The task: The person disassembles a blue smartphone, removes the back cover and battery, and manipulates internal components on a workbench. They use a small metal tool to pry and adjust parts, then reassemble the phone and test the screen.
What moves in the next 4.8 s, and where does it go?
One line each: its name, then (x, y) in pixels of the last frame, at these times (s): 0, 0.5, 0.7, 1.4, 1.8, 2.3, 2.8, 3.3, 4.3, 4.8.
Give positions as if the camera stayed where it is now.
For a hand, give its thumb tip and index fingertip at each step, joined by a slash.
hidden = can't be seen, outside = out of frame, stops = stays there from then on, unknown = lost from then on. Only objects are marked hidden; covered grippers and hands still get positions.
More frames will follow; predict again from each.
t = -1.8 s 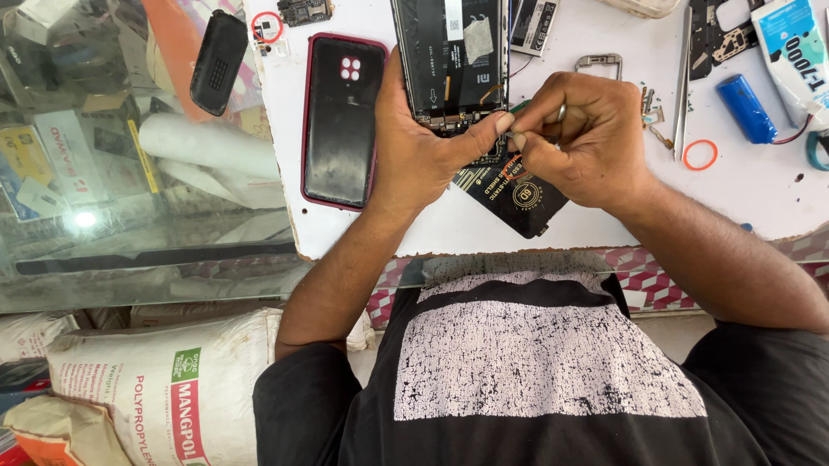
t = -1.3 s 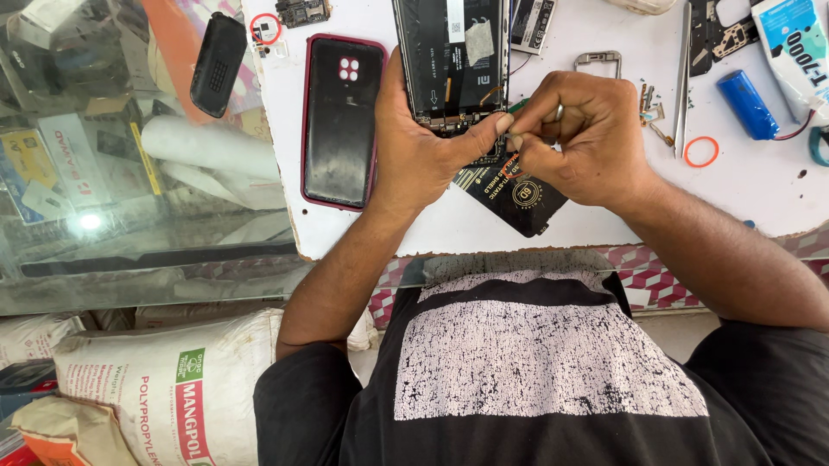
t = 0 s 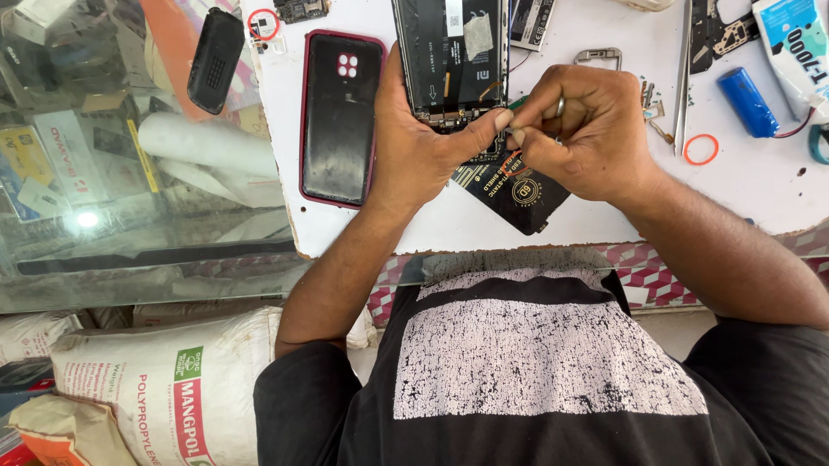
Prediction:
blue smartphone: (452, 65) (455, 65) (456, 66) (453, 66) (455, 67) (457, 65) (451, 60) (450, 53) (463, 52) (455, 50)
left hand: (505, 113)/(459, 52) (506, 114)/(466, 55) (507, 116)/(466, 54) (503, 114)/(459, 49) (504, 115)/(464, 53) (505, 113)/(466, 54) (499, 109)/(455, 43) (491, 105)/(461, 47) (497, 142)/(472, 37) (494, 126)/(463, 36)

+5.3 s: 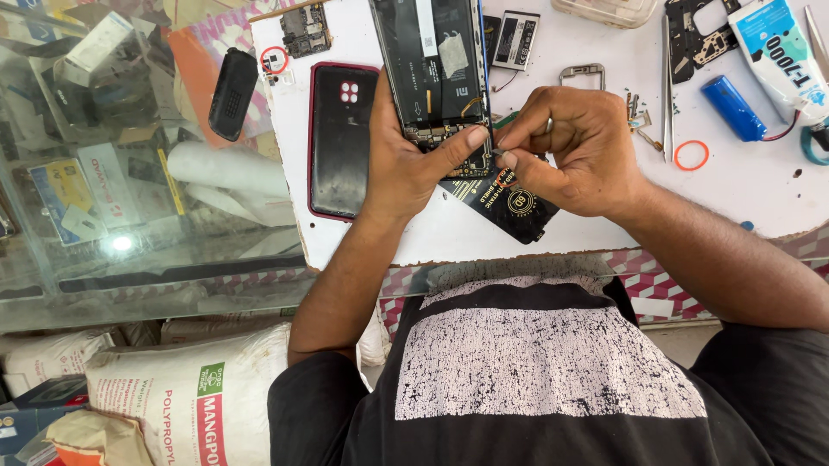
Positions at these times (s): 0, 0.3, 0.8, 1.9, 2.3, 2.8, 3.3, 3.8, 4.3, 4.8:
blue smartphone: (433, 74) (432, 73) (435, 72) (480, 100) (485, 114) (453, 106) (394, 98) (424, 97) (423, 87) (435, 91)
small metal pry tool: (497, 151) (498, 150) (501, 143) hidden hidden hidden hidden hidden (623, 134) (623, 149)
left hand: (480, 129)/(439, 65) (483, 126)/(443, 71) (485, 125)/(445, 71) (450, 150)/(477, 87) (453, 156)/(485, 101) (433, 148)/(464, 88) (386, 126)/(410, 84) (411, 148)/(437, 78) (398, 154)/(442, 93) (407, 151)/(454, 97)
right hand: (511, 153)/(514, 143) (514, 151)/(515, 143) (513, 143)/(517, 138) (551, 107)/(565, 97) (566, 77)/(585, 84) (622, 71)/(632, 71) (695, 67)/(702, 77) (629, 131)/(642, 130) (646, 134)/(652, 132) (633, 143)/(632, 125)

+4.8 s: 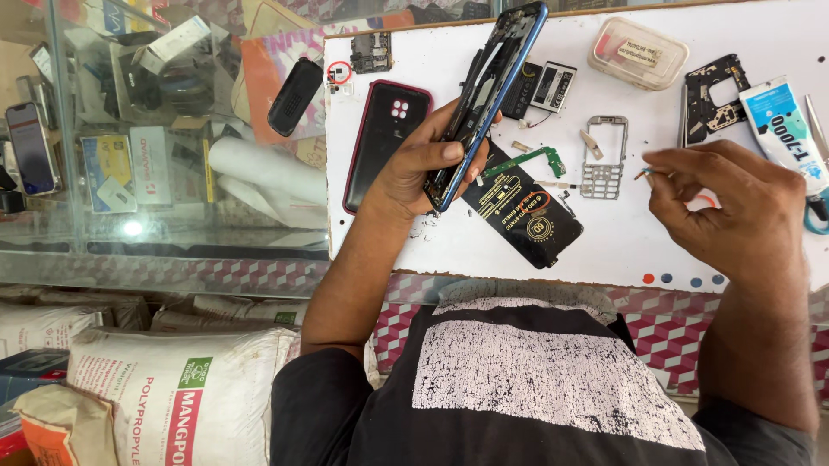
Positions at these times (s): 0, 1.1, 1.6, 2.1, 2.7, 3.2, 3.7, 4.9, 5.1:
blue smartphone: (486, 104) (539, 122) (465, 135) (468, 174) (465, 184) (467, 174) (468, 156) (476, 161) (475, 159)
left hand: (456, 149)/(498, 114) (459, 177)/(512, 104) (442, 132)/(428, 107) (440, 173)/(427, 137) (446, 188)/(435, 149) (454, 176)/(442, 142) (451, 142)/(442, 122) (477, 142)/(458, 121) (471, 138)/(455, 117)
right hand: (651, 170)/(653, 153) (601, 133)/(604, 134) (540, 185)/(530, 178) (554, 194)/(550, 191) (476, 189)/(492, 177) (472, 185)/(482, 179) (482, 169)/(494, 155) (502, 157)/(493, 138) (496, 157)/(489, 134)

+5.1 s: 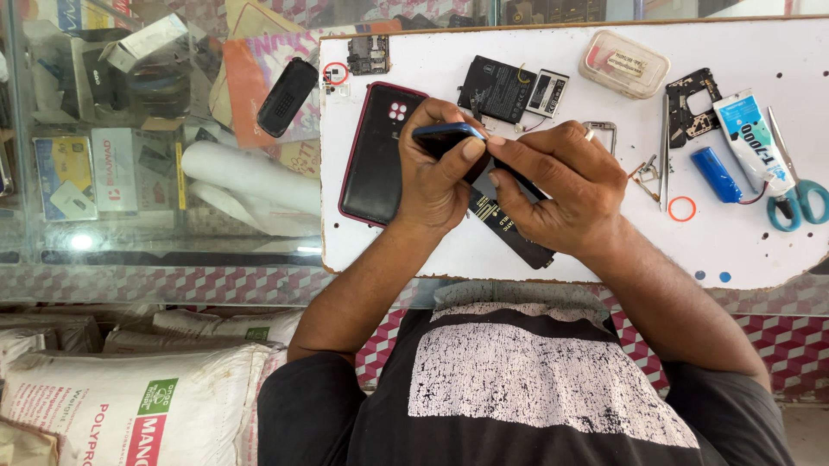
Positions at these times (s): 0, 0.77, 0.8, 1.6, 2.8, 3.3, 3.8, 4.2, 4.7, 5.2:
left hand: (476, 145)/(459, 125) (478, 139)/(459, 121) (478, 138)/(459, 121) (475, 133)/(457, 117) (451, 128)/(450, 102) (454, 133)/(443, 108) (472, 140)/(459, 118) (475, 138)/(463, 117) stops
right hand: (500, 165)/(498, 141) (497, 166)/(505, 136) (495, 168)/(507, 136) (483, 173)/(506, 136) (510, 163)/(512, 140) (505, 174)/(520, 132) (493, 186)/(507, 128) (484, 189)/(513, 120) (480, 195)/(505, 125) (478, 195)/(504, 127)

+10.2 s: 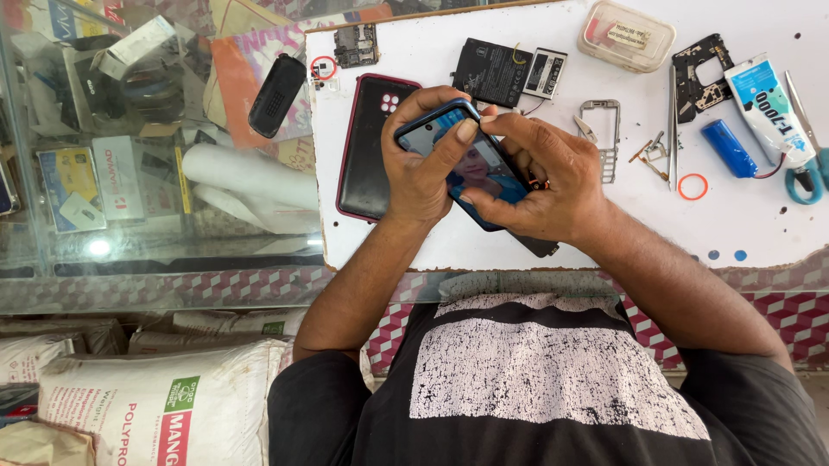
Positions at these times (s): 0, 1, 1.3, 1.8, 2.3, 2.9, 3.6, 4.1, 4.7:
blue smartphone: (465, 163) (464, 162) (468, 165) (476, 171) (483, 177) (489, 177) (490, 179) (472, 183) (463, 188)
left hand: (467, 128)/(460, 103) (457, 128)/(452, 104) (464, 128)/(457, 103) (466, 129)/(468, 101) (474, 136)/(480, 106) (505, 135)/(497, 110) (511, 137)/(497, 111) (472, 146)/(466, 110) (437, 149)/(441, 123)
right hand: (471, 189)/(494, 119) (489, 173)/(525, 85) (503, 160)/(511, 101) (500, 165)/(499, 118) (525, 149)/(520, 127) (531, 132)/(537, 115) (539, 135)/(572, 127) (583, 134)/(602, 126) (636, 113)/(643, 114)

